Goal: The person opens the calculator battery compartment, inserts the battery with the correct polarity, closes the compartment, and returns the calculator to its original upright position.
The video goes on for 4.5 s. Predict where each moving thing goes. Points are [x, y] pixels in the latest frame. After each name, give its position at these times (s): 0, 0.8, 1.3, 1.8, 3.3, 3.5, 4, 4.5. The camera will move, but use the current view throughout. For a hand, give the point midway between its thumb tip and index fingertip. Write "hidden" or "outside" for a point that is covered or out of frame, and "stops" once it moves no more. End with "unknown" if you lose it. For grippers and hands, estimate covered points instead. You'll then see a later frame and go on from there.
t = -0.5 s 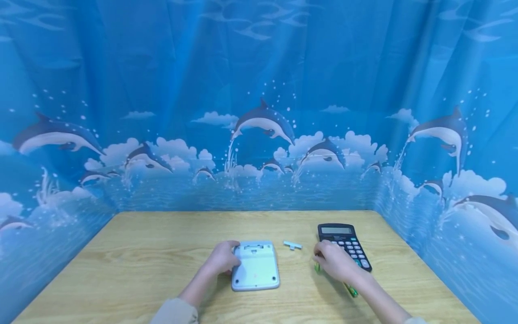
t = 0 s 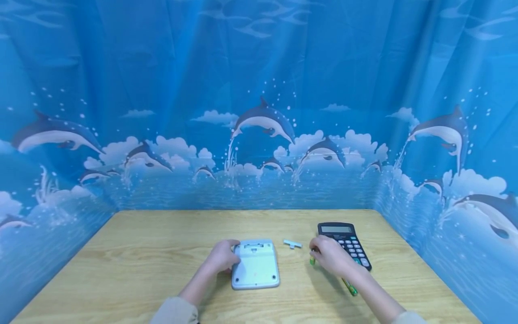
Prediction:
green battery: [313, 258] [301, 248] [294, 242] [289, 239] [271, 235] [269, 235] [263, 235] [259, 240]
right hand: [309, 252] [299, 244] [293, 239] [289, 236] [271, 230] [267, 230] [259, 231] [253, 236]

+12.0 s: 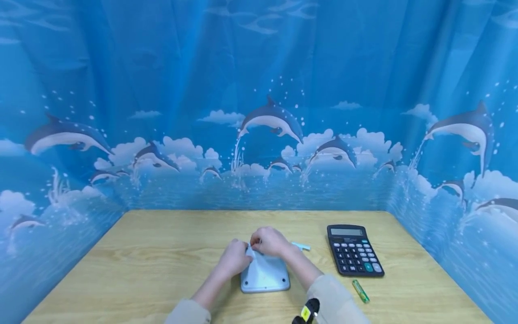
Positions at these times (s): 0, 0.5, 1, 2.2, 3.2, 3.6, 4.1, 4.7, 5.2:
left hand: [248, 255] [248, 255] [252, 269] [258, 284] [262, 282] stops

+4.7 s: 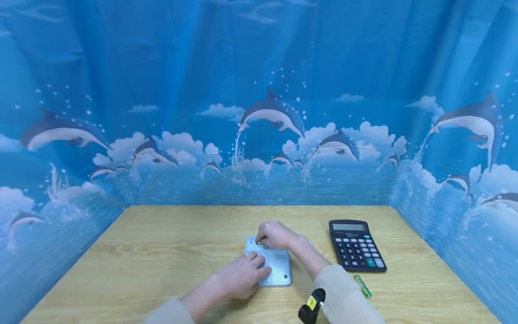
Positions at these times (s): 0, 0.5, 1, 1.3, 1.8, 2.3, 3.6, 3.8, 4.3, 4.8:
right hand: [256, 243] [257, 243] [257, 243] [257, 244] [257, 244] [257, 244] [258, 244] [258, 243] [262, 242] [280, 235]

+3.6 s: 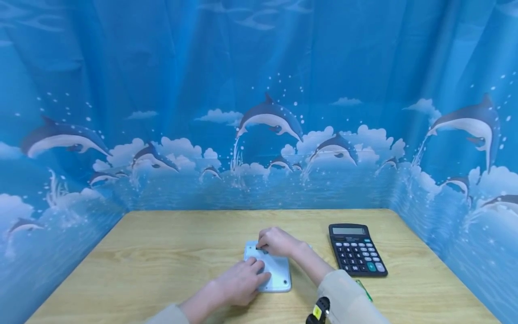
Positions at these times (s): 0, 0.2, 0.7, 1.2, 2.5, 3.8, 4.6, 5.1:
right hand: [257, 248] [257, 248] [262, 246] [279, 240] [338, 255] [311, 247] [301, 248] [298, 244]

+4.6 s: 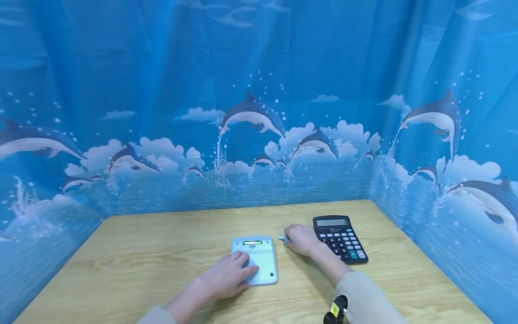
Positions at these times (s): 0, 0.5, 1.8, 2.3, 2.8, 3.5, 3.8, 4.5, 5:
light blue battery cover: [284, 238] [282, 235] [254, 241] [252, 245] stops
right hand: [287, 243] [284, 238] [253, 238] [251, 244] stops

